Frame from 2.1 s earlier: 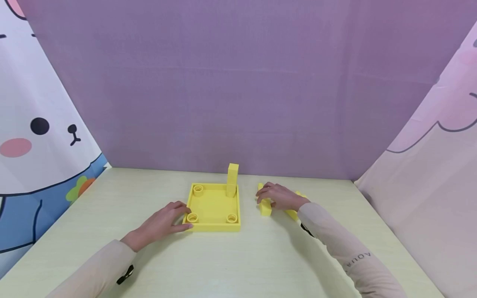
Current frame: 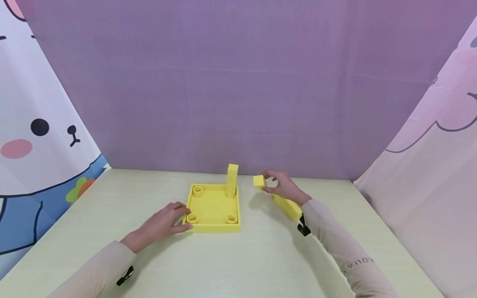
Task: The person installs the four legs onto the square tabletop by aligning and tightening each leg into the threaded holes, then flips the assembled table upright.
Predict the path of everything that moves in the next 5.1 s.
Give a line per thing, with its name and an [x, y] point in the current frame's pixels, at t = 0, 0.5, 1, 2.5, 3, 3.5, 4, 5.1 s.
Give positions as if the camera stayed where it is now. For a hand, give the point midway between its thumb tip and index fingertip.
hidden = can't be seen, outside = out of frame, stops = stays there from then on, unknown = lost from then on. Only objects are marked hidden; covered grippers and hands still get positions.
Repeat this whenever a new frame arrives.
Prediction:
yellow square table leg: [260, 184] [257, 182] [251, 184] [236, 201] [236, 201] [235, 202] stops
right hand: [259, 184] [256, 181] [251, 181] [238, 194] stops

